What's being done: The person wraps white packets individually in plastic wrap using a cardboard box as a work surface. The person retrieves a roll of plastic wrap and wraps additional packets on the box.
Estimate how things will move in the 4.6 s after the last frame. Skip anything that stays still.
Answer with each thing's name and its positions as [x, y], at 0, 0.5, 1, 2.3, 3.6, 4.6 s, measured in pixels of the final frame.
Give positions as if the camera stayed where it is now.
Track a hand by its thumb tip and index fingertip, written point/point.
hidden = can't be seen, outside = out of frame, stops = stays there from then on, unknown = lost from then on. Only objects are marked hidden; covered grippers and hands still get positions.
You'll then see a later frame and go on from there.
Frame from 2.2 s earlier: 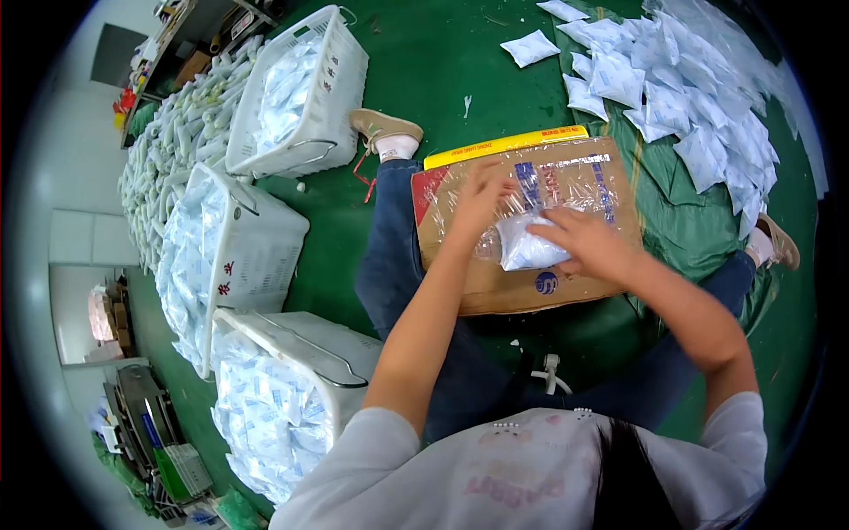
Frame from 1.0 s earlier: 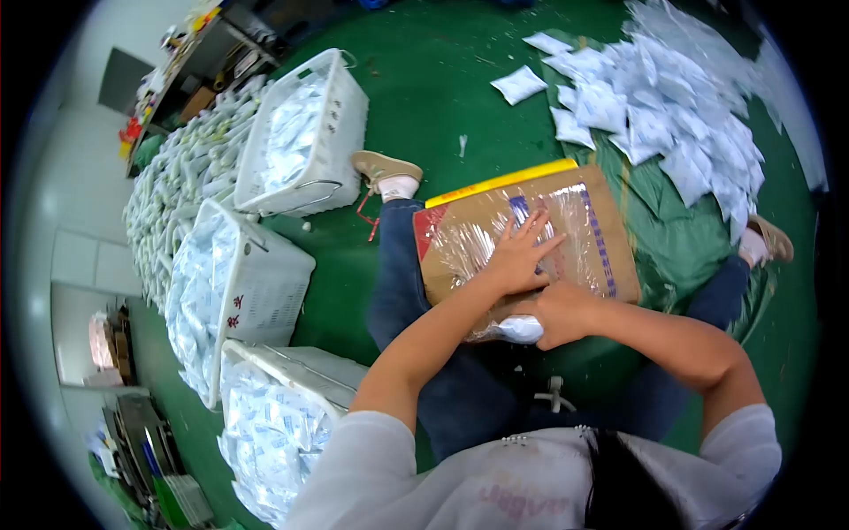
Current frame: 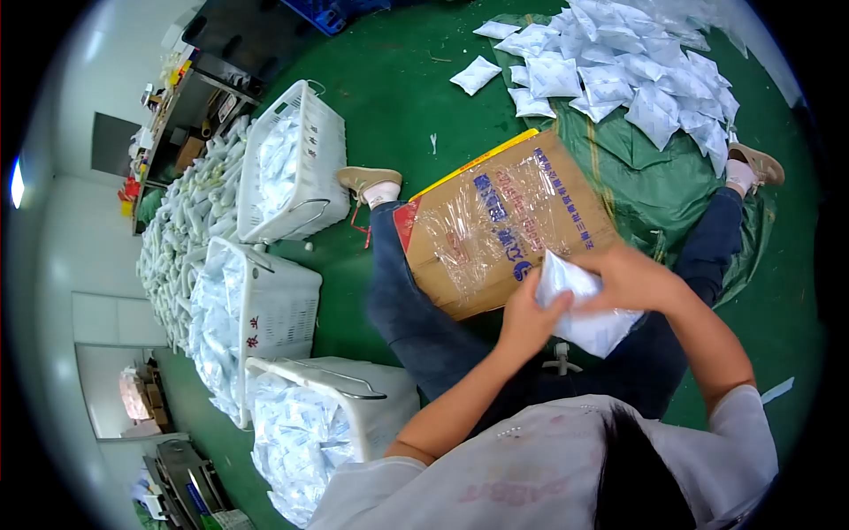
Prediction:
white packet: [586, 305] [551, 245] [262, 165] hidden hidden hidden
white packet: [654, 115] [654, 115] [651, 114] [477, 213] [494, 267] [477, 249]
left hand: [565, 289]/[555, 270] [514, 249]/[539, 235] [249, 167]/[260, 166] [464, 278]/[466, 269] [491, 234]/[494, 224] [488, 216]/[492, 181]
right hand: [582, 302]/[578, 267] [559, 274]/[557, 243] [655, 123]/[664, 111] [556, 239]/[560, 229] [521, 266]/[484, 253] [502, 249]/[483, 228]

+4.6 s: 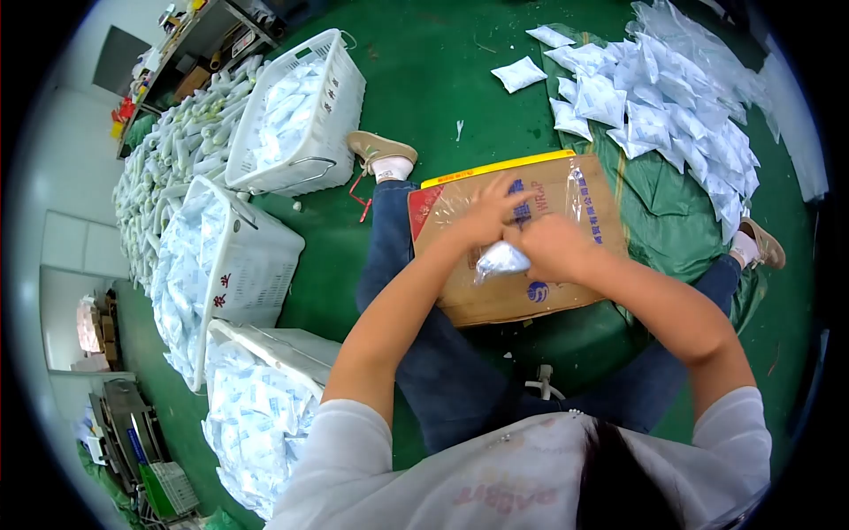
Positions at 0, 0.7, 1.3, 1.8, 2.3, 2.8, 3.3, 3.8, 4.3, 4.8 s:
white packet: [505, 260] [658, 412] [587, 316] [457, 175] hidden hidden hidden hidden hidden hidden
white packet: hidden hidden hidden hidden [639, 124] [541, 195] [527, 225] [537, 279] [537, 266] [511, 243]
left hand: [520, 226]/[534, 192] [542, 263]/[560, 236] [570, 319]/[548, 284] [428, 173]/[434, 169] [428, 180]/[426, 168] [487, 303]/[498, 287] [486, 297]/[488, 288] [453, 344]/[451, 340] [548, 231]/[540, 227] [480, 220]/[486, 203]
right hand: [534, 267]/[520, 241] [665, 436]/[657, 407] [645, 303]/[631, 262] [633, 207]/[638, 182] [653, 137]/[641, 100] [564, 228]/[551, 168] [590, 293]/[593, 280] [627, 332]/[625, 331] [558, 226]/[557, 210] [536, 265]/[507, 227]

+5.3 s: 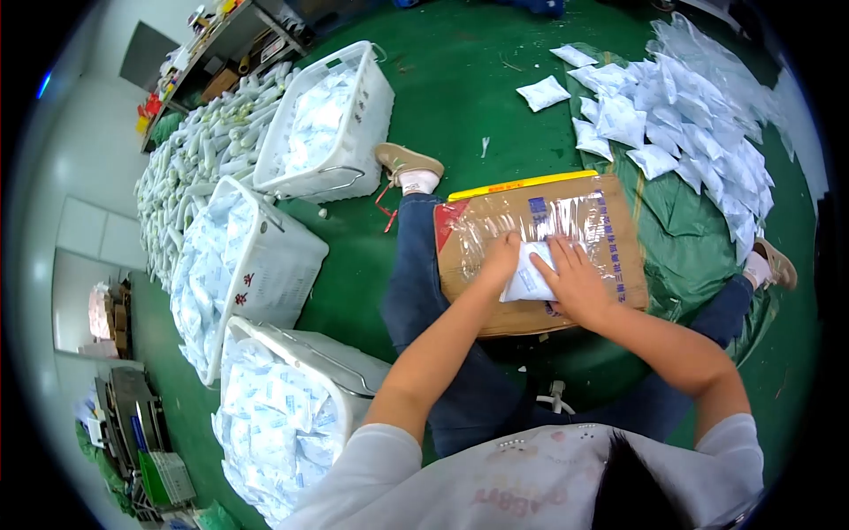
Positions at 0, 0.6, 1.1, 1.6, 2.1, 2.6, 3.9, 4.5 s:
white packet: [529, 272] [556, 341] [622, 430] [657, 405] [598, 289] [326, 133] hidden hidden
white packet: [653, 162] [653, 162] [653, 162] [653, 162] [653, 162] [653, 162] [544, 235] [552, 286]
left hand: [513, 234]/[517, 240] [561, 285]/[581, 257] [568, 281]/[577, 255] [643, 391]/[642, 348] [564, 295]/[563, 274] [310, 120]/[326, 121] [497, 311]/[499, 305] [457, 367]/[460, 359]
right hand: [554, 288]/[538, 253] [590, 361]/[548, 329] [645, 458]/[618, 424] [654, 416]/[639, 395] [632, 299]/[617, 272] [658, 187]/[660, 193] [582, 273]/[587, 227] [658, 349]/[661, 347]

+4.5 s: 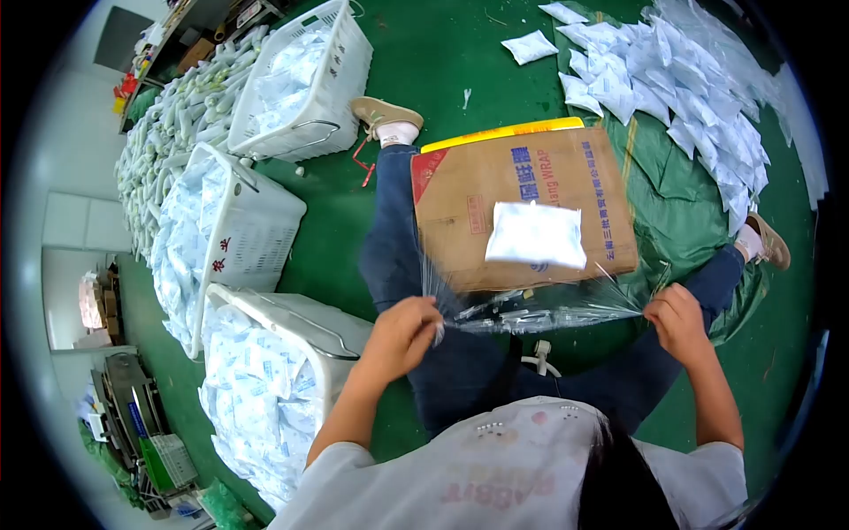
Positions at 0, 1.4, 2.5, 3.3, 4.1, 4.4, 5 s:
white packet: [536, 236] [529, 197] [556, 315] [676, 387] [578, 230] [318, 66] hidden
left hand: [435, 324]/[437, 315] [499, 174]/[488, 158] [560, 227]/[575, 201] [639, 376]/[658, 341] [538, 234]/[548, 217] [275, 76]/[303, 59] [396, 169]/[399, 159]
right hand: [650, 311]/[654, 310] [537, 188]/[528, 151] [575, 342]/[554, 311] [675, 380]/[665, 360] [581, 276]/[614, 226] [615, 295]/[616, 275] [734, 421]/[744, 408]

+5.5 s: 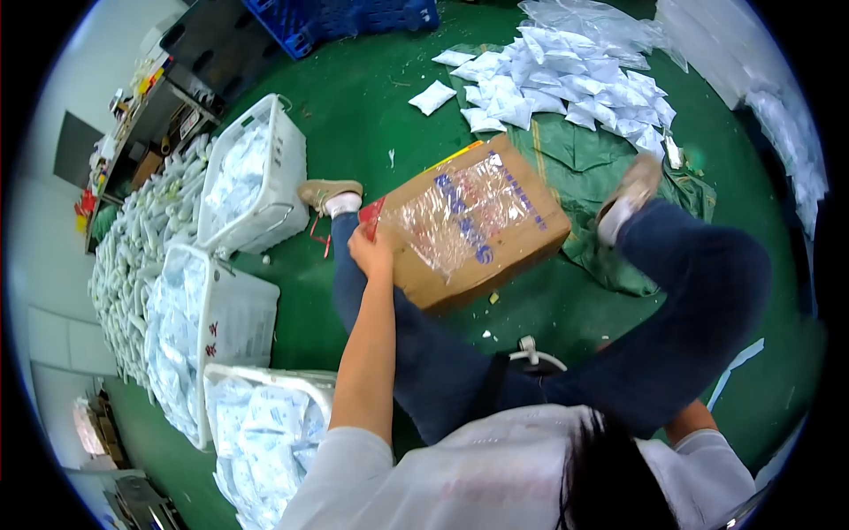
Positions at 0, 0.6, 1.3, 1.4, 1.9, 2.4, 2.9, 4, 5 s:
cardboard box: [464, 220] [464, 221] [462, 222] [460, 223] [458, 226] [442, 185] [431, 170] stops
small stool with white frame: [529, 354] [529, 354] [529, 354] [529, 354] [529, 354] [529, 354] [529, 354] [534, 322] [495, 249]
left hand: [376, 232]/[366, 225] [367, 224]/[349, 231] [392, 245]/[369, 255] [396, 248]/[372, 270] [410, 296]/[414, 279] [401, 250]/[402, 230] [390, 231]/[395, 220] [535, 355]/[551, 349] [482, 268]/[498, 272]
right hand: [618, 296]/[616, 293] [623, 253]/[623, 253] [651, 88]/[645, 88] [638, 32]/[630, 27] [516, 266]/[507, 275] [491, 210]/[484, 219] [483, 207]/[477, 216] [615, 267]/[617, 278] [624, 250]/[626, 257]

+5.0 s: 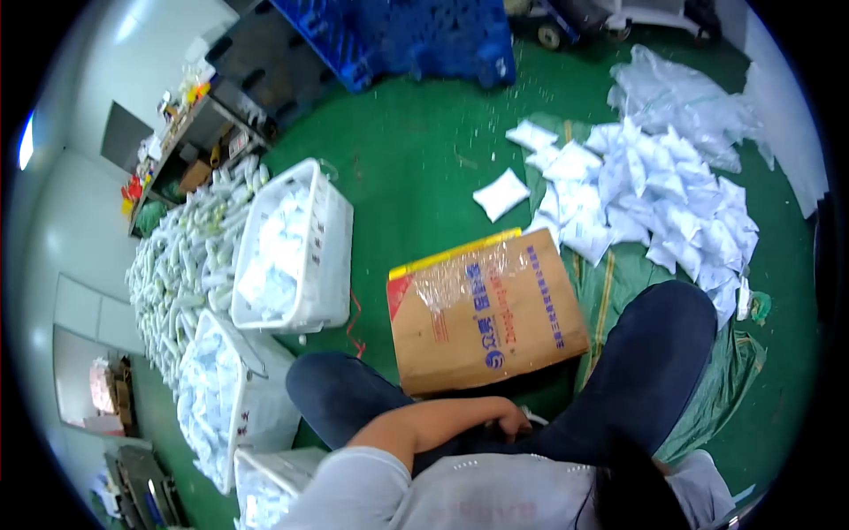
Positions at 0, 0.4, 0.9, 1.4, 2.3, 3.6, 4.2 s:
white packet: [585, 232] [585, 232] [585, 232] [585, 232] [585, 232] [446, 309] [447, 333]
small stool with white frame: [528, 417] [542, 431] [519, 425] stops
left hand: [506, 448]/[523, 445] [516, 443]/[531, 440] [512, 350]/[510, 343] [443, 319]/[436, 303] [411, 370]/[415, 361] [438, 418]/[438, 422] [435, 421]/[438, 418]
right hand: [651, 433]/[651, 437] [663, 419]/[665, 419] [678, 361]/[681, 357] [595, 270]/[587, 243] [561, 332]/[558, 332] [481, 330]/[435, 297] [562, 372]/[560, 372]

